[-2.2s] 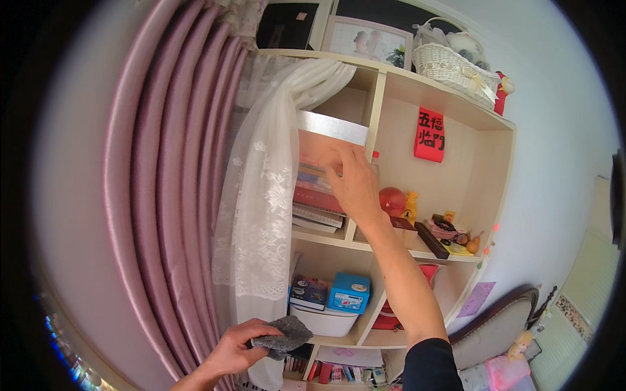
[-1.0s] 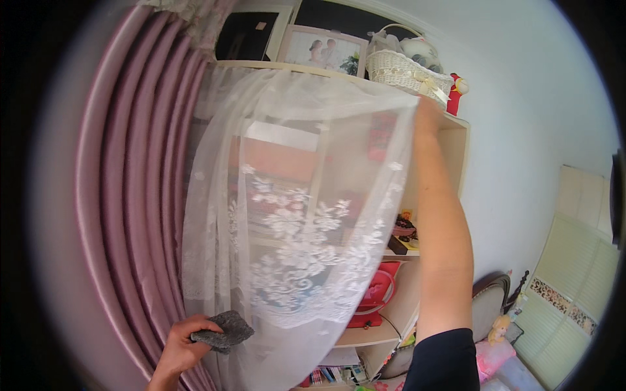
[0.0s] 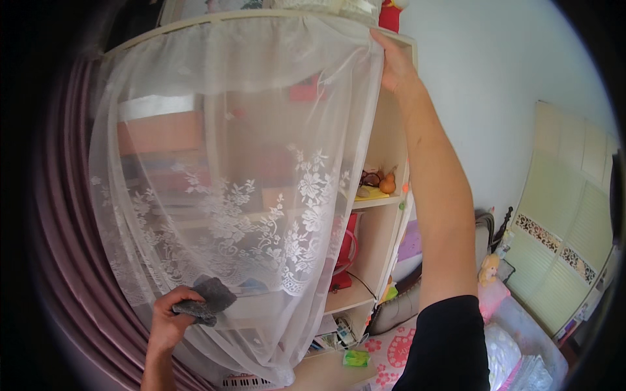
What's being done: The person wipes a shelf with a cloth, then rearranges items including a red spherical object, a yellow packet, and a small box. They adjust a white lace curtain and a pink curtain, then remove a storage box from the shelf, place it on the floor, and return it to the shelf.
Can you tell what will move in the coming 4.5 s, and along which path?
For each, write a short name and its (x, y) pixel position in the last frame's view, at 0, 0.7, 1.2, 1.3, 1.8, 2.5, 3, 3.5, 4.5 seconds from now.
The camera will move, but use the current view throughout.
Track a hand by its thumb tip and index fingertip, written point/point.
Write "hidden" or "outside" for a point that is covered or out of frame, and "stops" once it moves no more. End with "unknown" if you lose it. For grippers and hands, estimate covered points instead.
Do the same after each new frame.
gray cleaning cloth: (207, 300) (196, 281) (196, 285) (193, 289) (192, 295) (182, 289) (156, 297) (155, 298) (165, 365)
white lace curtain: (235, 191) (264, 240) (280, 265) (284, 266) (297, 276) (296, 280) (289, 263) (284, 229) (253, 306)
left hand: (191, 319)/(198, 302) (178, 293)/(185, 277) (180, 296)/(186, 280) (176, 300)/(182, 283) (177, 305)/(184, 288) (169, 297)/(176, 283) (146, 302)/(151, 289) (142, 307)/(148, 296) (147, 366)/(161, 352)

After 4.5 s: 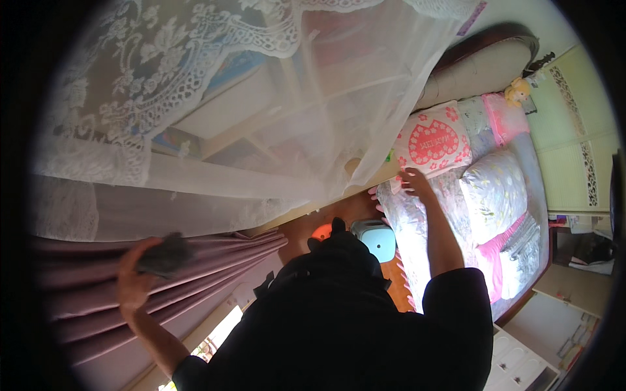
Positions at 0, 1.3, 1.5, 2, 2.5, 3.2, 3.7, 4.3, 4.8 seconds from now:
gray cleaning cloth: (164, 256) (316, 208) (289, 194) (292, 224) (271, 180) (295, 179) (312, 179) hidden hidden
white lace curtain: (245, 98) (276, 118) (282, 113) (201, 69) (201, 69) outside outside outside outside
left hand: (150, 275)/(153, 243) (305, 208)/(321, 185) (281, 195)/(279, 183) (294, 233)/(291, 215) unknown
right hand: (399, 173)/(404, 170) (406, 160)/(404, 164) (421, 167)/(421, 171) (385, 196)/(379, 190) (272, 173)/(263, 172) (301, 179)/(288, 165) (300, 177)/(290, 166) (288, 174)/(282, 166) (279, 171)/(277, 165)

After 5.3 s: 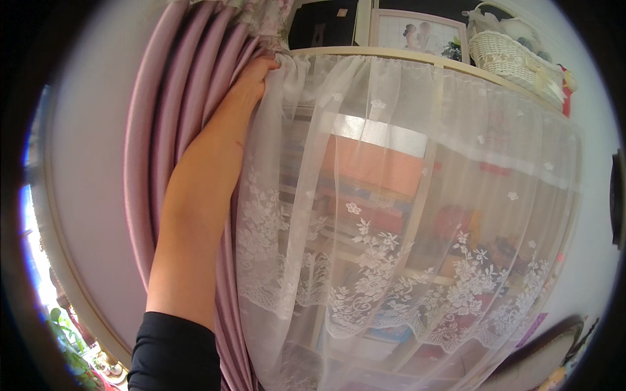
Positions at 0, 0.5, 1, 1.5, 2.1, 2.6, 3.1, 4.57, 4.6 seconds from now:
gray cleaning cloth: hidden hidden outside outside (355, 375) (312, 370) (298, 365) (251, 375) (253, 374)
white lace curtain: (396, 225) (394, 222) (385, 238) (375, 279) (375, 279) (375, 279) (427, 243) (353, 235) (352, 232)
left hand: (276, 63)/(281, 56) (242, 69)/(237, 60) (267, 89)/(251, 79) (272, 119)/(266, 96) (363, 378)/(364, 355) (314, 374)/(317, 359) (296, 370)/(303, 359) (252, 378)/(255, 364) (252, 377)/(255, 364)
right hand: outside outside outside outside (383, 389)/(395, 359) (566, 223)/(581, 219) (567, 172)/(573, 164) (412, 70)/(411, 67) (407, 72)/(406, 66)

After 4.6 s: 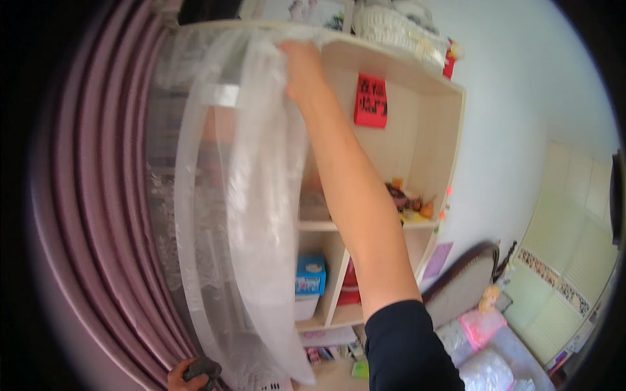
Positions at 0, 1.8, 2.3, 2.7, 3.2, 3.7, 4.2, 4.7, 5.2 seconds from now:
gray cleaning cloth: (202, 372) (145, 198) (151, 234) (135, 235) (171, 290) (218, 331) (287, 358) (289, 374) (247, 351)
white lace curtain: (240, 205) (161, 269) (150, 285) (133, 277) (149, 278) (178, 290) (187, 270) (138, 294) (150, 291)
left hand: (203, 376)/(198, 361) (146, 195)/(134, 172) (136, 237)/(150, 210) (131, 248)/(144, 231) (166, 304)/(172, 286) (212, 341)/(218, 322) (280, 355)/(279, 338) (139, 309)/(139, 290) (140, 289)/(144, 271)

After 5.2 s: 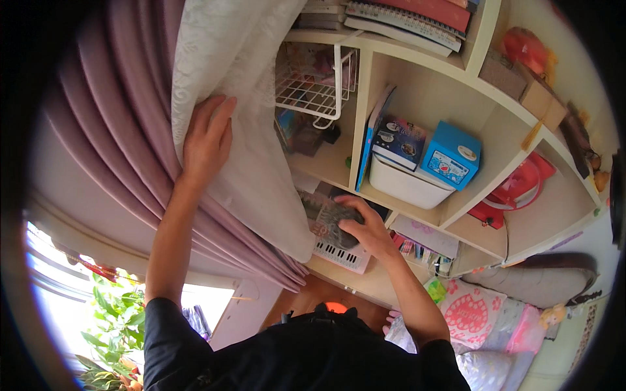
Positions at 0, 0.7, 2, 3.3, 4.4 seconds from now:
gray cleaning cloth: (338, 224) (243, 121) (397, 286) stops
white lace curtain: (235, 127) (267, 7) (223, 62) (215, 87) (215, 91)
left hand: (227, 125)/(234, 102) (260, 50)/(245, 7) (195, 27)/(188, 22) (214, 71)/(201, 62) (221, 65)/(215, 68)
right hand: (342, 224)/(338, 205) (230, 102)/(232, 71) (350, 246)/(350, 232) (228, 116)/(235, 106) (226, 96)/(219, 96)

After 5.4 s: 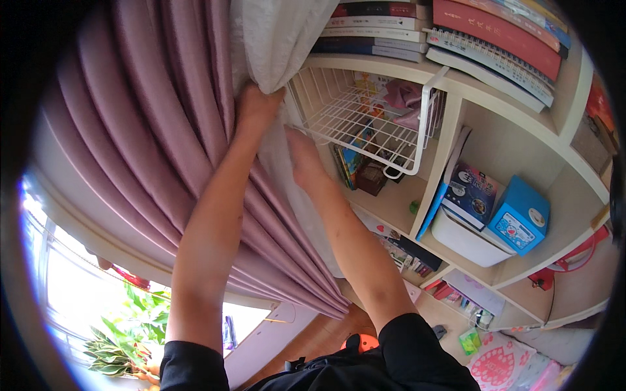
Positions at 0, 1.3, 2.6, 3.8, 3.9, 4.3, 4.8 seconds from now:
white lace curtain: (272, 112) (248, 76) (265, 93) (268, 56) (272, 52) (288, 12) outside
left hand: (278, 89)/(273, 88) (246, 82)/(259, 68) (254, 104)/(259, 73) (262, 77)/(265, 61) (264, 78)/(268, 57) (275, 53)/(291, 32) outside
right hand: (283, 129)/(277, 125) (258, 117)/(260, 86) (293, 133)/(299, 128) (301, 122)/(307, 119) (302, 125)/(310, 122) (328, 207)/(327, 200) (504, 224)/(503, 206)

